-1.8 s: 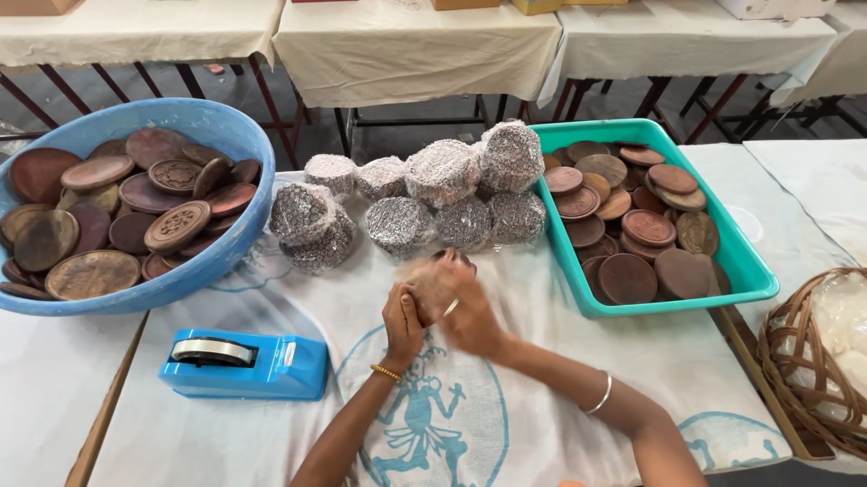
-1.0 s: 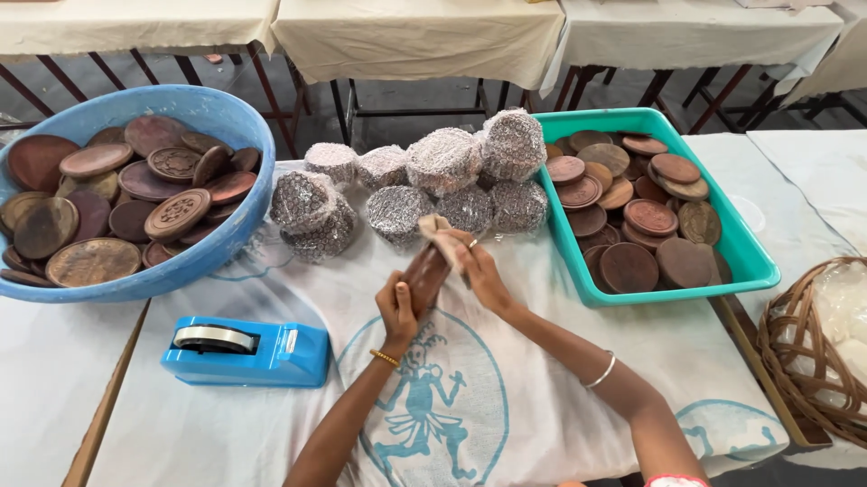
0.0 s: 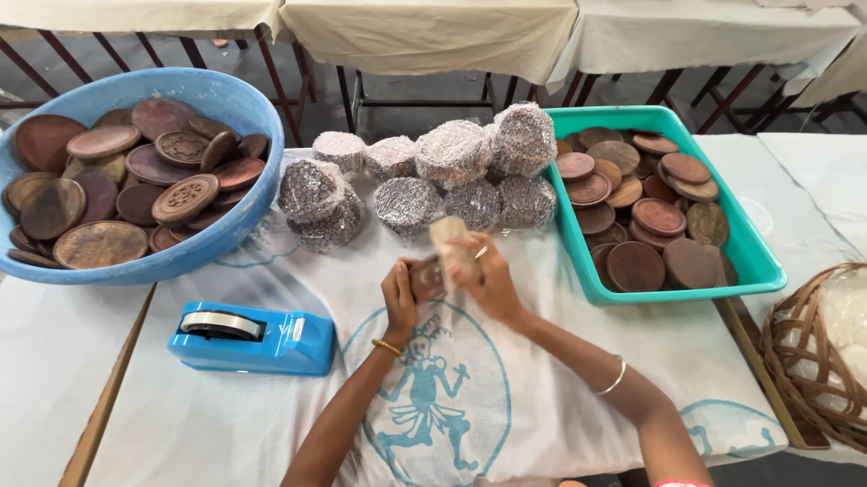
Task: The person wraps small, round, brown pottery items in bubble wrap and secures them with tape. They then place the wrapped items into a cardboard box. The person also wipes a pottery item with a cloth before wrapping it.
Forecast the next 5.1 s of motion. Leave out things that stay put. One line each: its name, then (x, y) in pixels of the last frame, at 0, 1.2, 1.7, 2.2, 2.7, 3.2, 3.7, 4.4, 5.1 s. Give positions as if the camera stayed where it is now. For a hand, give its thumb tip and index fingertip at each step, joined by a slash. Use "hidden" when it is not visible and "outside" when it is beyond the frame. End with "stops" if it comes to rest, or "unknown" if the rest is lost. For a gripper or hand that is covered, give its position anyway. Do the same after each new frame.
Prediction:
round brown pottery bowl: (431, 277) (445, 278) (449, 268) (445, 273) (448, 266) (441, 270) (452, 279) (457, 272) (454, 261)
small beige wiping cloth: (454, 248) (428, 275) (470, 240) (443, 268) (460, 237) (441, 239) (436, 274) (470, 243) (476, 217)
left hand: (400, 265)/(420, 269) (423, 274)/(435, 275) (404, 261)/(425, 264) (429, 268)/(440, 272) (409, 260)/(423, 265) (405, 263)/(424, 272) (431, 278)/(441, 274) (423, 267)/(432, 269) (408, 257)/(427, 269)
right hand: (460, 254)/(454, 240) (426, 288)/(424, 265) (479, 228)/(459, 234) (447, 264)/(441, 252) (470, 224)/(458, 233) (455, 238)/(444, 235) (441, 286)/(440, 263) (476, 230)/(462, 239) (502, 212)/(486, 217)

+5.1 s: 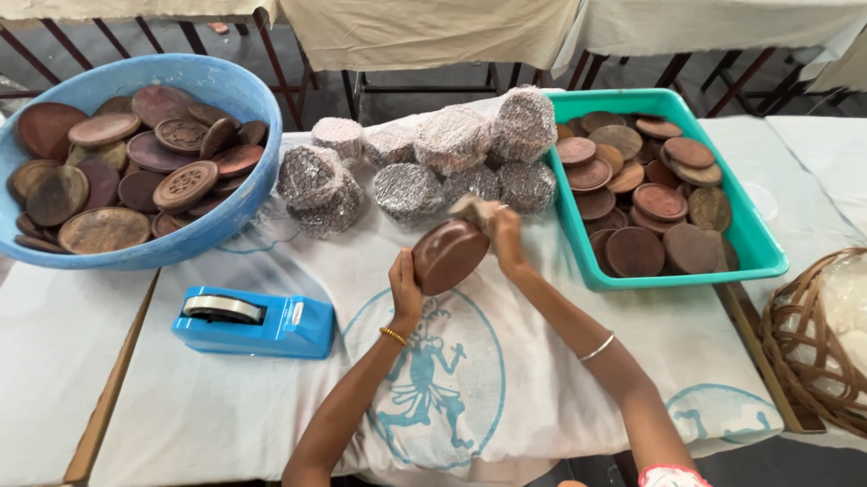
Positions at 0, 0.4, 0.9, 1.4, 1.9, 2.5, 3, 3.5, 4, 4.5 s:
round brown pottery bowl: (450, 256) (426, 252) (434, 246) (430, 251) (437, 252) (439, 239) (434, 238) (442, 234) (437, 237) (437, 227)
small beige wiping cloth: (473, 211) (432, 242) (414, 252) (448, 236) (405, 224) (435, 251) (450, 225) (410, 238) (425, 216) (436, 241)
left hand: (403, 252)/(423, 264) (393, 256)/(418, 247) (386, 255)/(412, 245) (387, 255)/(412, 244) (392, 247)/(417, 245) (400, 245)/(421, 236) (394, 241)/(419, 231) (407, 243)/(419, 232) (396, 241)/(419, 229) (393, 231)/(422, 224)
right hand: (498, 206)/(483, 211) (435, 262)/(426, 235) (424, 267)/(421, 251) (451, 253)/(449, 221) (408, 234)/(397, 223) (406, 281)/(392, 250) (443, 237)/(435, 208) (398, 254)/(380, 242) (420, 220)/(412, 197) (418, 260)/(412, 239)

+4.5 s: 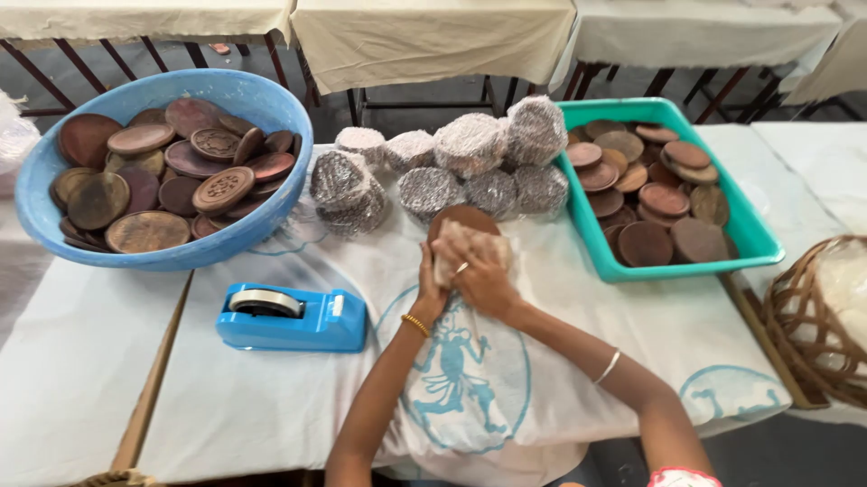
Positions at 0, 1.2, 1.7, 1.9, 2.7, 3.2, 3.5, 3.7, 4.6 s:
round brown pottery bowl: (463, 239) (458, 264) (454, 265) (452, 262) (468, 261) (488, 263) (467, 274) (466, 273) (448, 250)
small beige wiping cloth: (469, 252) (470, 236) (456, 260) (476, 234) (465, 236) (471, 250) (438, 258) (460, 256) (473, 270)
left hand: (421, 244)/(448, 237) (420, 260)/(443, 253) (417, 288)/(424, 275) (422, 260)/(428, 247) (425, 253)/(446, 243) (450, 263)/(445, 243) (422, 260)/(433, 245) (421, 260)/(436, 250) (406, 257)/(461, 242)
right hand: (451, 270)/(445, 250) (466, 240)/(455, 211) (439, 290)/(417, 273) (446, 255)/(432, 228) (455, 241)/(446, 213) (438, 275)/(436, 247) (428, 242)/(436, 240) (442, 225)/(458, 244) (467, 238)/(467, 247)

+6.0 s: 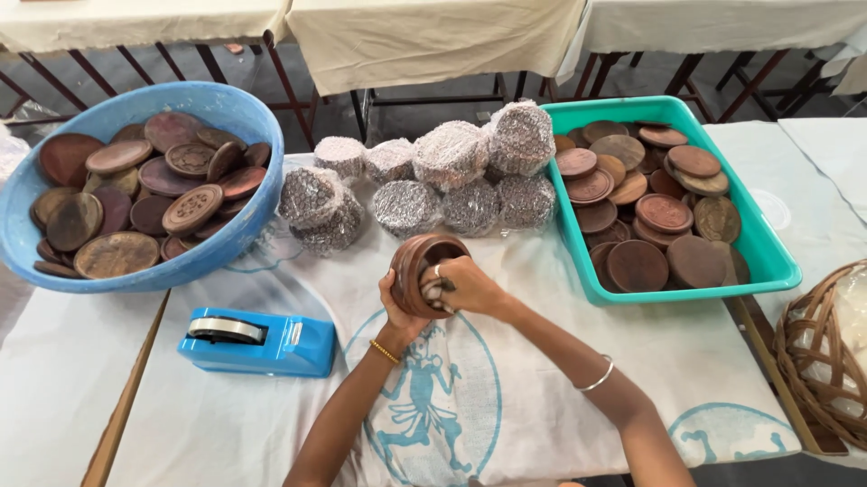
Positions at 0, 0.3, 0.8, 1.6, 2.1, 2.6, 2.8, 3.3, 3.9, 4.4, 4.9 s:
small beige wiping cloth: (435, 288) (430, 267) (429, 281) (440, 279) (434, 282) (426, 286) (427, 278) (445, 243) (437, 306) (451, 289) (452, 278)
left hand: (390, 269)/(433, 257) (386, 271)/(426, 251) (389, 263)/(429, 251) (393, 267)/(429, 251) (390, 278)/(415, 258) (394, 276)/(429, 268) (383, 272)/(414, 257) (376, 275)/(413, 253) (401, 287)/(426, 267) (417, 292)/(439, 257) (411, 276)/(440, 264)
right hand: (437, 300)/(423, 291) (437, 272)/(429, 254) (429, 296)/(429, 286) (433, 275)/(429, 266) (424, 287)/(428, 284) (415, 309)/(423, 278) (433, 329)/(434, 295) (462, 266)/(430, 256) (425, 326)/(420, 298) (454, 297)/(443, 295) (480, 278)/(457, 271)

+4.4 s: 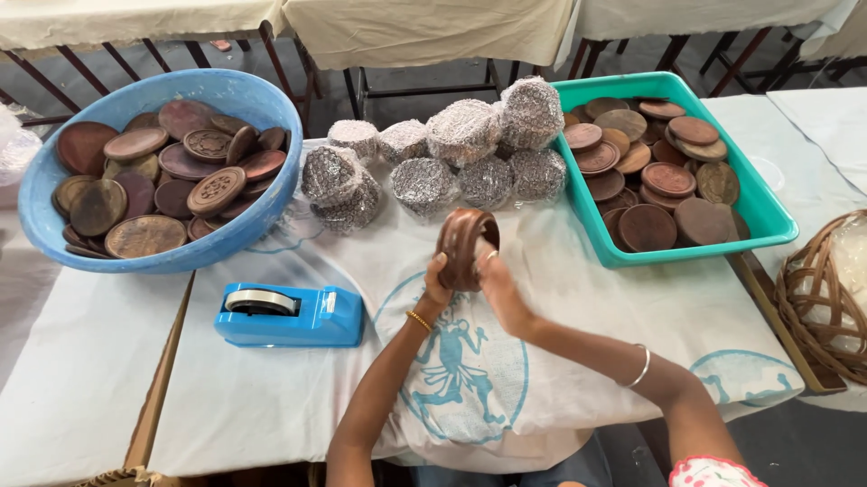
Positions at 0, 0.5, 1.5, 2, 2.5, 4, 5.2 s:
round brown pottery bowl: (466, 249) (468, 249) (455, 242) (450, 242) (445, 247) (450, 246) (483, 253)
small beige wiping cloth: (484, 252) (482, 242) (467, 254) (470, 254) (467, 249) (484, 201) (494, 207)
left hand: (449, 257)/(465, 224) (438, 244)/(464, 233) (419, 241)/(444, 224) (417, 241)/(443, 228) (415, 246)/(441, 232) (428, 248)/(438, 232) (492, 292)/(488, 267)
right hand: (488, 259)/(475, 259) (510, 241)/(488, 235) (463, 267)/(455, 249) (472, 265)/(469, 253) (467, 255)/(466, 243) (482, 231)/(483, 235) (509, 196)/(508, 206)

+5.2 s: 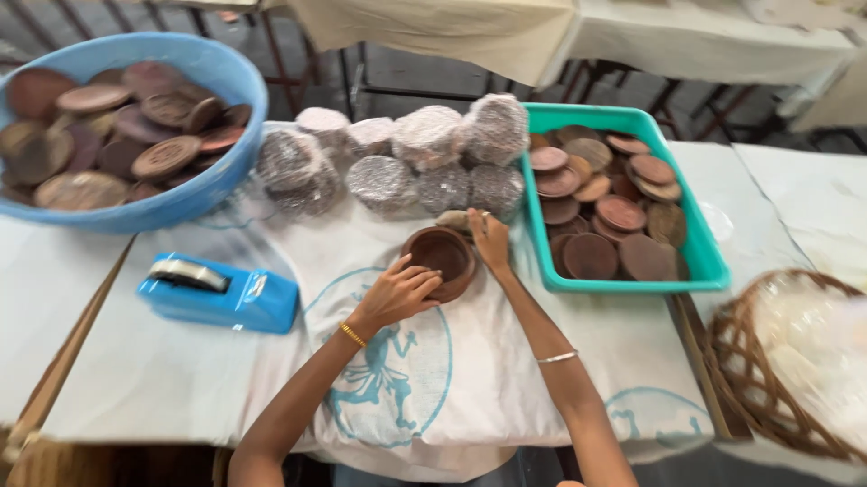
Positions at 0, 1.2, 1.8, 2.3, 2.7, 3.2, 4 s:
round brown pottery bowl: (439, 264) (449, 283) stops
small beige wiping cloth: (457, 221) (460, 241) (463, 243) (466, 246) stops
dark olive pottery lid: (41, 154) (29, 160) (99, 131) stops
reddish-brown pottery lid: (38, 93) (38, 93) (38, 93) (38, 93) (36, 91) (34, 80) (217, 90)
pinkish-brown pottery lid: (92, 99) (92, 99) (92, 99) (92, 99) (92, 99) (92, 99) (4, 59)
left hand: (437, 304)/(437, 279) (124, 196)/(41, 152) (113, 155)/(107, 156) (24, 126)/outside (71, 133)/outside (15, 65)/(2, 67) (21, 51)/outside
right hand: (472, 211)/(472, 221) (471, 233)/(473, 234) (477, 238)/(481, 240) (480, 243)/(484, 241) (487, 244)/(489, 250) stops

